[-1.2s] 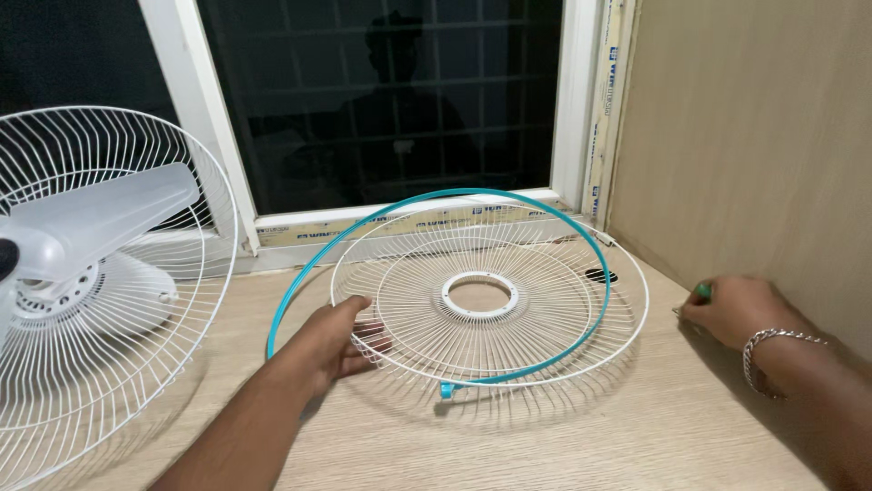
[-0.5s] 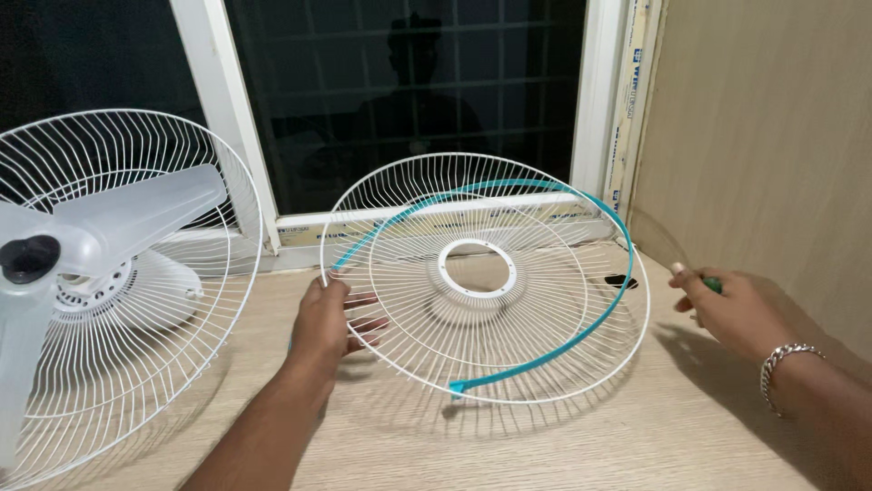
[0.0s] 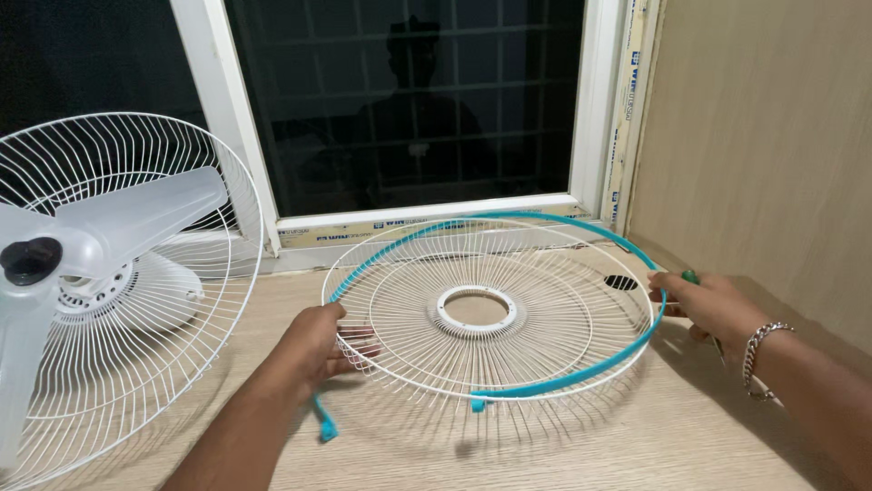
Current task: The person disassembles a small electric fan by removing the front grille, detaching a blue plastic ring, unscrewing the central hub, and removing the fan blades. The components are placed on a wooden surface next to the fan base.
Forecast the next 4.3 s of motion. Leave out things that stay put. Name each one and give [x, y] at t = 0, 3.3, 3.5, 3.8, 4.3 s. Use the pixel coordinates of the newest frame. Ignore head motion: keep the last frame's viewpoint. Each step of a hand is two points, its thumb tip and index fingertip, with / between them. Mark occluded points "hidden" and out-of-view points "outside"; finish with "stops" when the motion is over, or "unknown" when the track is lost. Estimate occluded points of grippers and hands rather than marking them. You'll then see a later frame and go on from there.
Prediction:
white wire front grille: [480, 308] hidden outside outside outside
blue plastic ring: [490, 308] [174, 173] [208, 174] [228, 157] [223, 140]
green-handled screwdriver: [698, 295] [268, 59] [312, 74] [335, 57] [382, 76]
right hand: [657, 275]/[650, 295] [212, 58]/[247, 74] [258, 58]/[285, 74] [279, 35]/[296, 60] [369, 16]/[369, 30]

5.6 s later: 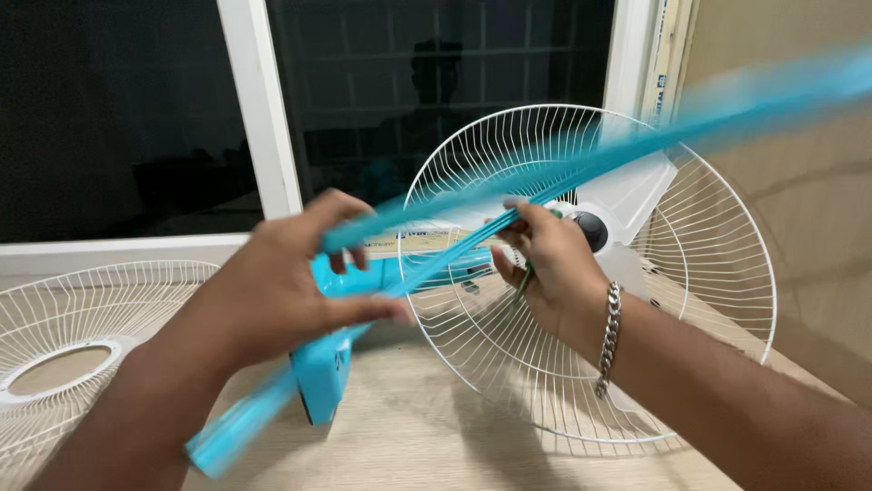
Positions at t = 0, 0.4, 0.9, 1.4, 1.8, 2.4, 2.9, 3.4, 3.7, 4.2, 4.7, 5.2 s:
blue plastic ring: [511, 211] [445, 215] [93, 169] [53, 307] [117, 347] stops
green-handled screwdriver: [535, 259] [527, 259] [518, 278] [512, 288] [614, 249] [773, 261] [762, 275] [755, 357] [726, 362] [744, 382] stops
blue fan body with rear grille: [496, 263] [496, 263] [496, 263] [496, 263] [496, 263] [495, 270] [454, 271] [451, 273] [448, 278] [448, 279] [458, 279] [458, 279]
translucent three-blade propeller: [585, 237] [585, 237] [585, 237] [585, 237] [585, 237] [587, 242] [537, 243] [527, 247] [522, 251] stops
black hub cap: [587, 232] [587, 232] [587, 232] [587, 232] [587, 232] [589, 237] [538, 238] [527, 243] [523, 249] stops
left hand: [402, 313]/[368, 251] [343, 372]/[369, 256] [112, 173]/[124, 141] [2, 340]/[68, 344] [120, 265]/[118, 315] [346, 286]/[290, 225] [256, 284]/[235, 244] [309, 252]/[288, 222] [369, 286]/[328, 270] [354, 307]/[346, 289] [350, 270]/[319, 228] [527, 268]/[529, 228]
right hand: [521, 206]/[504, 210] [499, 195]/[485, 209] [472, 224]/[452, 246] [470, 233]/[453, 260] [586, 187]/[569, 192] [741, 263]/[758, 258] [711, 260]/[708, 262] [716, 339]/[710, 323] [713, 373]/[708, 349] [725, 280]/[723, 289] [646, 257]/[678, 235] [558, 224]/[589, 203]

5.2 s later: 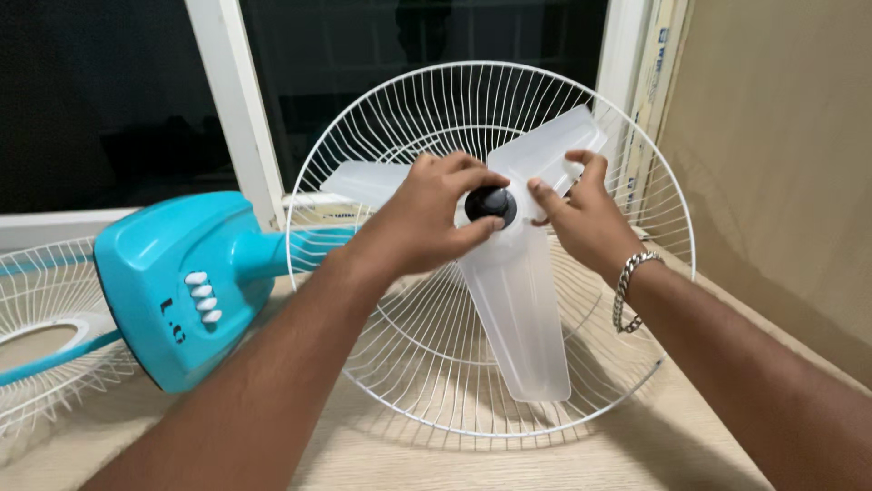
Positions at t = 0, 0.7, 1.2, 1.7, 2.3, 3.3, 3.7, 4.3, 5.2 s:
left hand: [495, 227]/[499, 183] [512, 240]/[484, 192] [502, 244]/[477, 166] [506, 246]/[475, 157] [504, 228]/[515, 194] [520, 218]/[480, 193] [518, 206]/[466, 208] [526, 198]/[462, 217] [527, 208]/[455, 213]
right hand: [532, 180]/[568, 158] [554, 224]/[570, 208] [561, 208]/[595, 171] [543, 227]/[569, 221] [547, 251]/[548, 256] [536, 209]/[564, 195] [564, 165]/[555, 172] [580, 232]/[594, 251] [572, 242]/[587, 236]

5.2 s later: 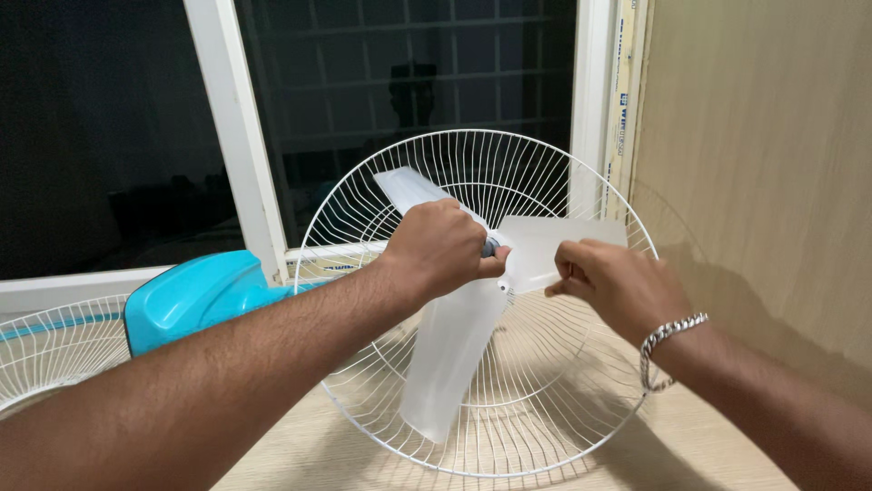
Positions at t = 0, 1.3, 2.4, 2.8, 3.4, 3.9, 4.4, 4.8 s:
black hub cap: [486, 247] [473, 257] [476, 257] [475, 255] [477, 256] [476, 258] [477, 256] [547, 205]
left hand: [509, 256]/[442, 263] [459, 263]/[444, 204] [441, 292]/[423, 229] [440, 293]/[419, 222] [453, 306]/[440, 288] [449, 283]/[426, 228] [455, 294]/[413, 245] [465, 258]/[430, 246]
right hand: [553, 286]/[567, 280] [467, 242]/[459, 205] [487, 286]/[518, 242] [480, 284]/[508, 226] [468, 280]/[469, 229] [464, 285]/[486, 246] [467, 275]/[487, 245] [540, 210]/[534, 199]

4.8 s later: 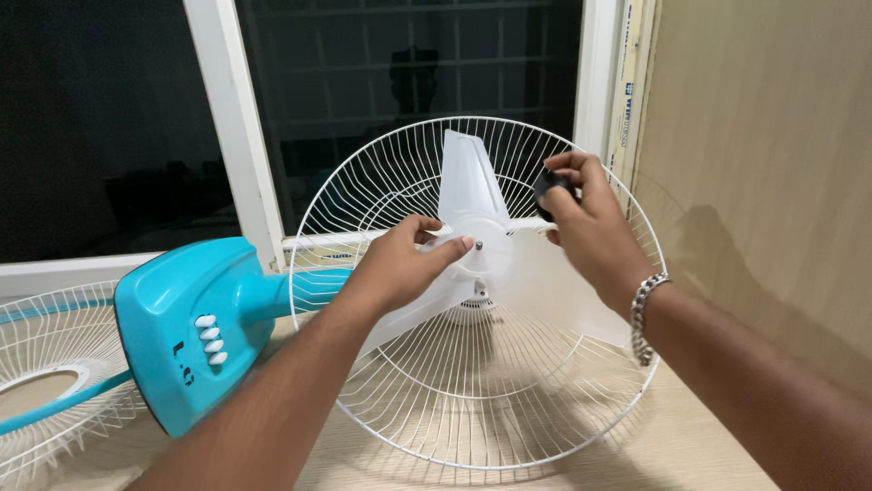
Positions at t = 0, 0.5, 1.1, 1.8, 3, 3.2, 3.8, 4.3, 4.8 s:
translucent three-blade propeller: [478, 247] [482, 242] [478, 236] [478, 234] [381, 169] [301, 162] outside outside [5, 388]
black hub cap: [553, 192] [562, 241] [557, 240] [565, 233] [513, 266] [470, 273] [283, 305] [236, 308] [245, 291]
left hand: [469, 244]/[434, 232] [484, 241]/[462, 253] [480, 237]/[456, 238] [481, 232]/[456, 241] [355, 182]/[352, 167] [279, 174]/[275, 153] outside outside outside
right hand: [546, 196]/[540, 186] [513, 261]/[527, 247] [510, 259]/[531, 245] [511, 248]/[532, 242] [465, 266]/[490, 271] [423, 276]/[449, 280] [228, 323]/[256, 315] [194, 349]/[201, 292] [239, 322]/[235, 277]

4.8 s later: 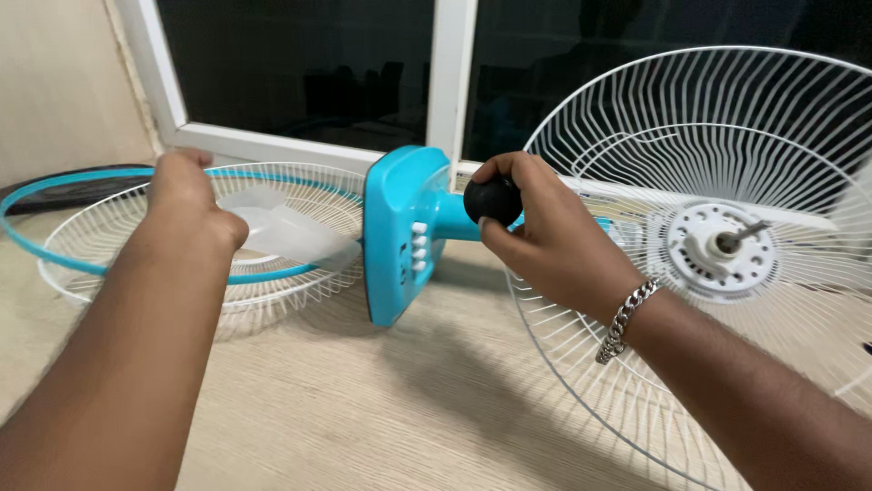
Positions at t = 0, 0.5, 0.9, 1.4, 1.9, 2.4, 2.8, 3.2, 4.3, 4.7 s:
black hub cap: [492, 199] [642, 191] [829, 229] outside outside hidden hidden hidden hidden hidden
left hand: [207, 146]/[220, 158] [552, 95]/[539, 82] [680, 191]/[654, 141] [745, 245]/[747, 223] [726, 251]/[721, 239] [723, 253]/[717, 237] [722, 254]/[716, 237] [718, 253]/[712, 235] [714, 282]/[713, 235] [726, 282]/[717, 235]
right hand: [481, 228]/[483, 183] [620, 222]/[621, 178] [803, 248]/[812, 205] outside outside outside outside outside outside outside

